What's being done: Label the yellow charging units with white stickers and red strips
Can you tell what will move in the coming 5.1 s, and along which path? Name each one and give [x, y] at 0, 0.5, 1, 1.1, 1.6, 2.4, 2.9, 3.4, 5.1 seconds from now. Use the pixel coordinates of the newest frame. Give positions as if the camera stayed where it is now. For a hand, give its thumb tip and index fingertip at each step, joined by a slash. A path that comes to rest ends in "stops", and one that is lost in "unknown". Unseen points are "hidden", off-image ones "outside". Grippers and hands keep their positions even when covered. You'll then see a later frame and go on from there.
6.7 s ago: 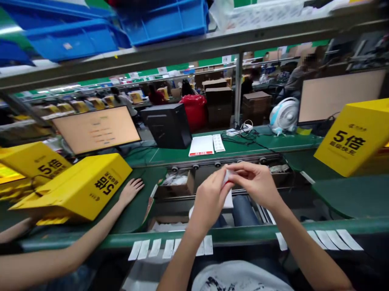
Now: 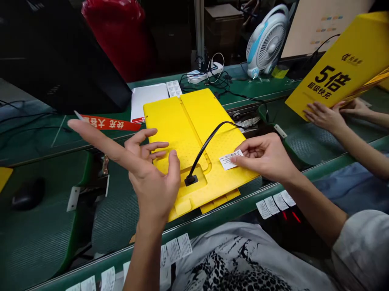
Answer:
yellow charging unit: hidden hidden [193, 149] [194, 149] [193, 149] [193, 150] [193, 151] [201, 152] [199, 161]
red label strip: hidden hidden [115, 135] [115, 135] [114, 136] [113, 136] [113, 138] [110, 141] hidden
right hand: [231, 163]/[236, 161] [230, 160]/[235, 162] [231, 161]/[233, 160] [231, 161]/[233, 160] [231, 161]/[234, 162] [231, 162]/[234, 163] [229, 163]/[234, 164] [231, 164]/[244, 158] [210, 127]/[203, 138]

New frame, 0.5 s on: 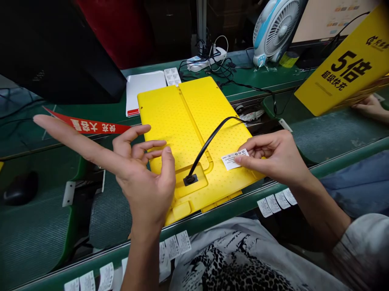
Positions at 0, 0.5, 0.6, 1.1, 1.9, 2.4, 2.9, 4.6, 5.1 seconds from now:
yellow charging unit: hidden [193, 146] [194, 145] [193, 146] [193, 147] [193, 148] [201, 149] [199, 156] [206, 161]
red label strip: hidden [93, 131] [94, 131] [93, 133] [93, 133] [93, 135] [91, 138] hidden outside
right hand: [234, 160]/[240, 161] [235, 160]/[238, 159] [235, 160]/[237, 159] [235, 160]/[238, 161] [235, 161]/[238, 162] [233, 162]/[238, 163] [234, 163]/[249, 156] [212, 121]/[203, 133] unknown

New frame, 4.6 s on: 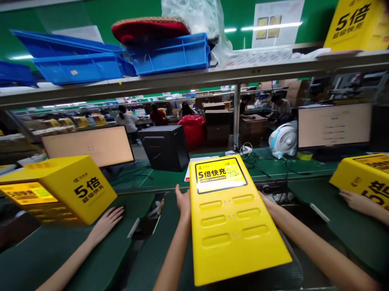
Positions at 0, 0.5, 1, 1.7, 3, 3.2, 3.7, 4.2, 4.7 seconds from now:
yellow charging unit: [232, 217] [238, 222] stops
red label strip: hidden [185, 188] [206, 188] [225, 182] [225, 193] stops
left hand: [190, 188]/[178, 185] [179, 177]/[183, 168] [197, 178]/[193, 168] [200, 191]/[197, 190] [203, 200]/[204, 197] stops
right hand: [242, 189]/[236, 197] [217, 174]/[213, 170] [218, 162]/[218, 160] [247, 171]/[249, 169] [240, 189]/[248, 190] [241, 188]/[248, 190] [240, 188]/[248, 191] [242, 190]/[248, 191] [243, 191]/[248, 191]

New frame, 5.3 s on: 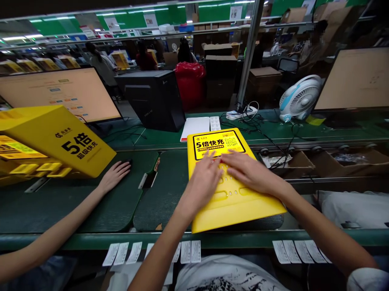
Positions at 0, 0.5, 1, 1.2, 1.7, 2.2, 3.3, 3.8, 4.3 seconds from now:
yellow charging unit: [230, 179] [215, 170] [195, 146] stops
black power cable: hidden hidden hidden [290, 137] [266, 133] [312, 102] [282, 147] [271, 135] [295, 123]
left hand: [217, 168]/[218, 157] [129, 154]/[131, 152] [175, 156]/[175, 156] [170, 177]/[170, 171] [171, 176]/[171, 172] unknown
right hand: [233, 166]/[224, 155] [246, 153]/[230, 156] [250, 153]/[247, 146] [271, 148]/[272, 150] [257, 145]/[260, 147] [322, 100]/[330, 105] [309, 130]/[301, 134] [274, 137]/[271, 143] [281, 146]/[278, 149]

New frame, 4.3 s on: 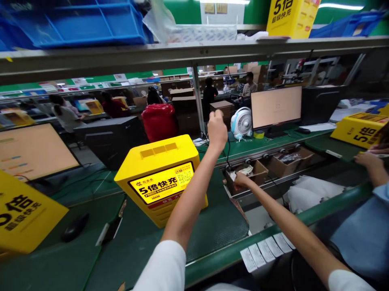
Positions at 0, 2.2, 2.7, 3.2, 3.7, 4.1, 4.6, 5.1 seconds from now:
yellow charging unit: [27, 214] [27, 214] outside [28, 261] [179, 205] [179, 205] [197, 189] [198, 186]
black power cable: [227, 145] hidden hidden [154, 92] [181, 208] [209, 201] [199, 194] [205, 186]
green conveyor tray: [55, 247] [55, 247] outside [112, 257] [207, 201] stops
left hand: [219, 120]/[223, 117] [207, 202]/[207, 198] [115, 255]/[108, 247] [191, 240]/[185, 217] outside [158, 206]/[160, 197] [187, 201]/[175, 183] unknown

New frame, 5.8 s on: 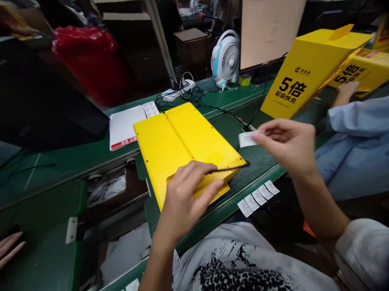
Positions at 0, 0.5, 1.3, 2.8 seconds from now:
black power cable: [222, 169] [239, 190] stops
white sticker: [250, 138] [208, 156] [204, 158] [202, 161]
left hand: [215, 182]/[215, 172] [217, 185]/[218, 191] stops
right hand: [251, 139]/[256, 136] [208, 161]/[216, 155] stops

